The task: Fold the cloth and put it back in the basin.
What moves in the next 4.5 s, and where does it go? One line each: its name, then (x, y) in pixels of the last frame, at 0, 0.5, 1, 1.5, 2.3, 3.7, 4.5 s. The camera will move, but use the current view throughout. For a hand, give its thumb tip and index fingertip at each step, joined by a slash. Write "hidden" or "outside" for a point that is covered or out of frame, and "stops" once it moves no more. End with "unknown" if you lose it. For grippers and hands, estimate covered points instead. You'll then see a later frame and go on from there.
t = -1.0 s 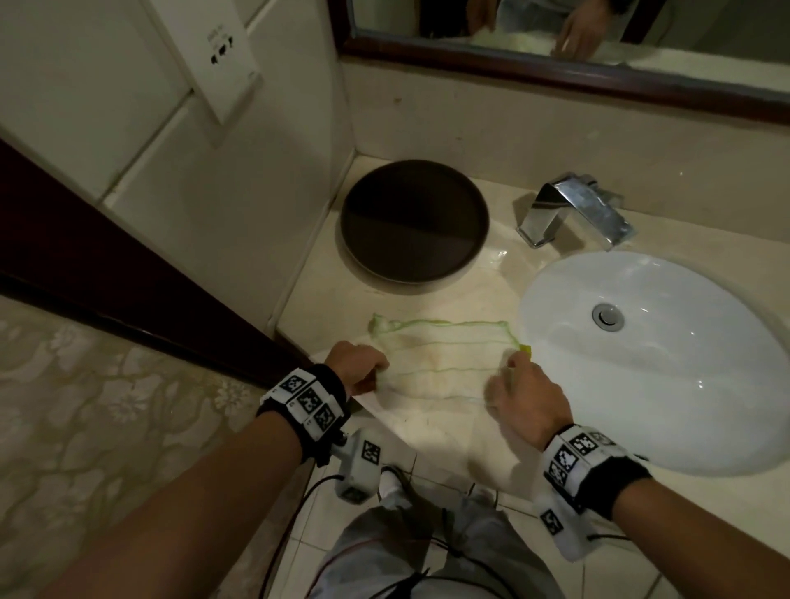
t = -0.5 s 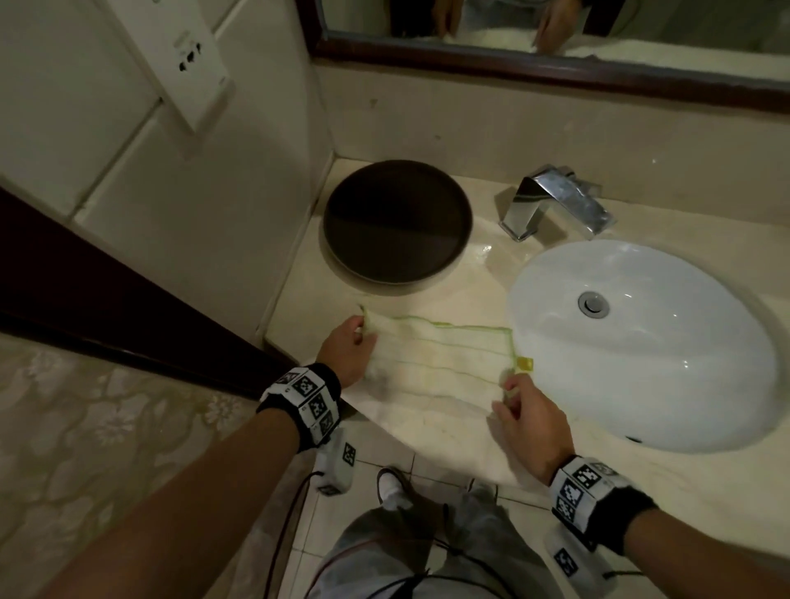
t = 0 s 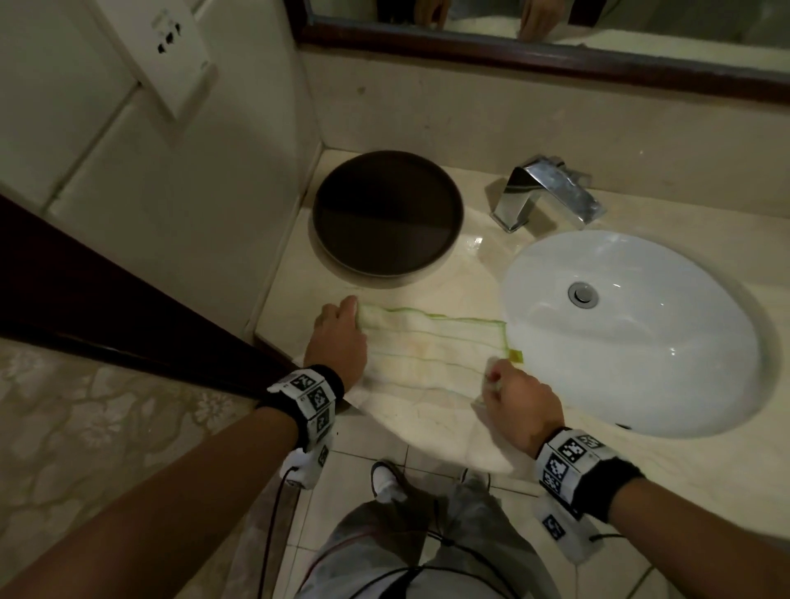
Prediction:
white cloth with green trim: (430, 353) (428, 350) (421, 352) (420, 350) (449, 345) (479, 356) (472, 359)
left hand: (361, 332)/(356, 300) (403, 367)/(405, 330) (390, 356)/(380, 319) (385, 349)/(350, 323) (418, 328)/(402, 315) (468, 378)/(465, 360) (444, 345)/(429, 326)
right hand: (486, 386)/(492, 383) (447, 375)/(452, 352) (435, 385)/(435, 334) (434, 380)/(431, 334) (484, 374)/(469, 356) (508, 348)/(504, 341) (501, 358)/(499, 338)

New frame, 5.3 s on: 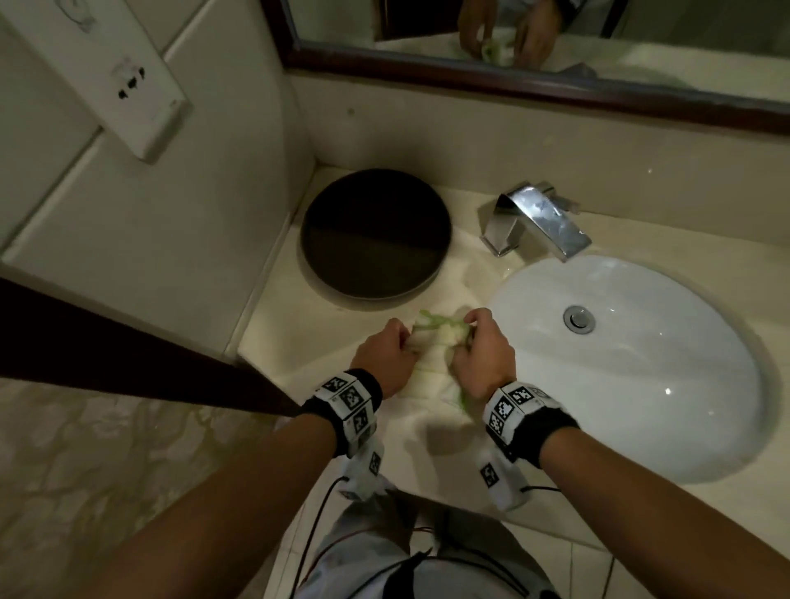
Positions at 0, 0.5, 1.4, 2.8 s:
white cloth with green trim: (437, 358) (403, 270) (370, 231) (370, 233)
left hand: (423, 345)/(408, 346) (386, 263)/(379, 255) (353, 246)/(356, 227) (356, 254)/(360, 236)
right hand: (460, 352)/(462, 323) (430, 260)/(433, 231) (371, 252)/(380, 237) (373, 252)/(384, 232)

